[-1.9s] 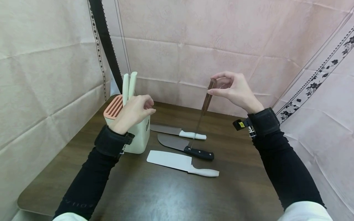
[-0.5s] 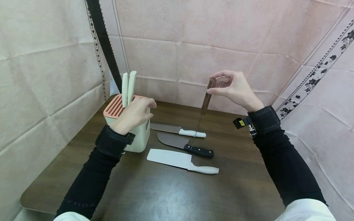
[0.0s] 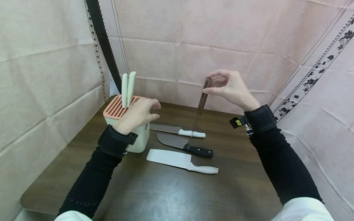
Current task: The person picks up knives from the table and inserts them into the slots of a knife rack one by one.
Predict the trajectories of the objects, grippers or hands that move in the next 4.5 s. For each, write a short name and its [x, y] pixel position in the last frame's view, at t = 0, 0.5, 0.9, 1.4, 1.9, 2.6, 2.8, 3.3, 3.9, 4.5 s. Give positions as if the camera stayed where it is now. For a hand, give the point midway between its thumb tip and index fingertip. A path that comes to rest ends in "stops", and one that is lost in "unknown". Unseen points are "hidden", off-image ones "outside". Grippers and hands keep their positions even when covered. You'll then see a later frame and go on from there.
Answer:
cleaver with brown wooden handle: [199, 113] [193, 113] [191, 112] [186, 112] [180, 112] [173, 112] [172, 112] [171, 110] [168, 103] [164, 84]
left hand: [158, 112] [159, 113] [160, 113] [162, 113] [163, 112] [166, 105] [171, 103] [173, 103] [170, 91] [164, 71]
right hand: [204, 85] [198, 84] [195, 84] [189, 83] [181, 83] [175, 83] [174, 83] [172, 82] [187, 81] [197, 83]

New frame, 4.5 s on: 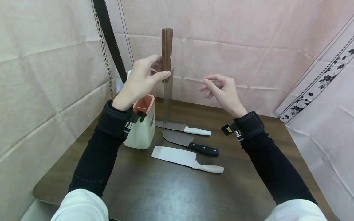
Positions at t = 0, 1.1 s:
cleaver with brown wooden handle: [168, 82] [142, 57]
left hand: [168, 68] [141, 39]
right hand: [202, 81] [206, 87]

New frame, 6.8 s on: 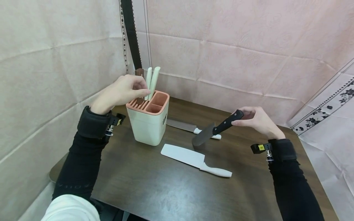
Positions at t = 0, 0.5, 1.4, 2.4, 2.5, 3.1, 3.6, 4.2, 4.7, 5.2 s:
knife with black handle: [214, 131] [220, 127] [213, 120] [202, 117] [200, 117] [195, 116] [192, 115] [187, 112] [180, 96] [174, 79]
left hand: [147, 92] [164, 96] [176, 101] [183, 105] [184, 105] [187, 107] [193, 104] [192, 99] [183, 82] [177, 65]
right hand: [233, 120] [228, 107] [220, 96] [207, 92] [206, 91] [201, 91] [198, 90] [205, 86] [214, 92] [217, 92]

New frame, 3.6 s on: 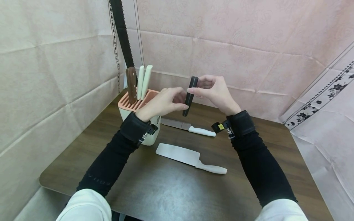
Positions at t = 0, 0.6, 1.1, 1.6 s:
knife with black handle: [185, 114] [180, 111] [173, 95] [166, 78]
left hand: [186, 103] [185, 98] [175, 81] [168, 63]
right hand: [190, 88] [198, 85] [207, 90] [210, 90]

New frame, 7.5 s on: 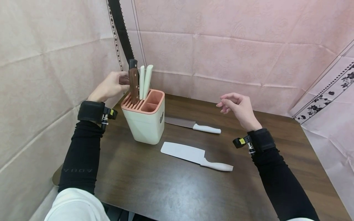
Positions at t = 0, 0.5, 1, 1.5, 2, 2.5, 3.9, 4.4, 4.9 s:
all-white cleaver: [196, 157] [196, 157] [196, 157] [197, 157] [202, 151] [203, 140] [202, 124] [198, 121] [196, 119]
left hand: [131, 82] [132, 83] [131, 85] [129, 85] [125, 84] [124, 84] [149, 95] [154, 96] [160, 99]
right hand: [220, 100] [221, 112] [223, 160] [223, 171] [231, 157] [231, 133] [210, 99] [205, 94] [202, 91]

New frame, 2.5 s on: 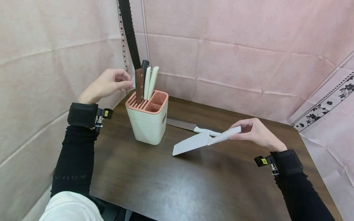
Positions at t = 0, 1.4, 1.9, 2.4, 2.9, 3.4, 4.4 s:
all-white cleaver: [204, 141] [203, 125] [200, 122] [198, 119] [197, 118] [194, 119] [191, 115]
left hand: [131, 84] [155, 95] [160, 97] [165, 99] [171, 102] [175, 104] [189, 108]
right hand: [231, 135] [212, 102] [208, 97] [205, 94] [203, 92] [200, 90] [196, 87]

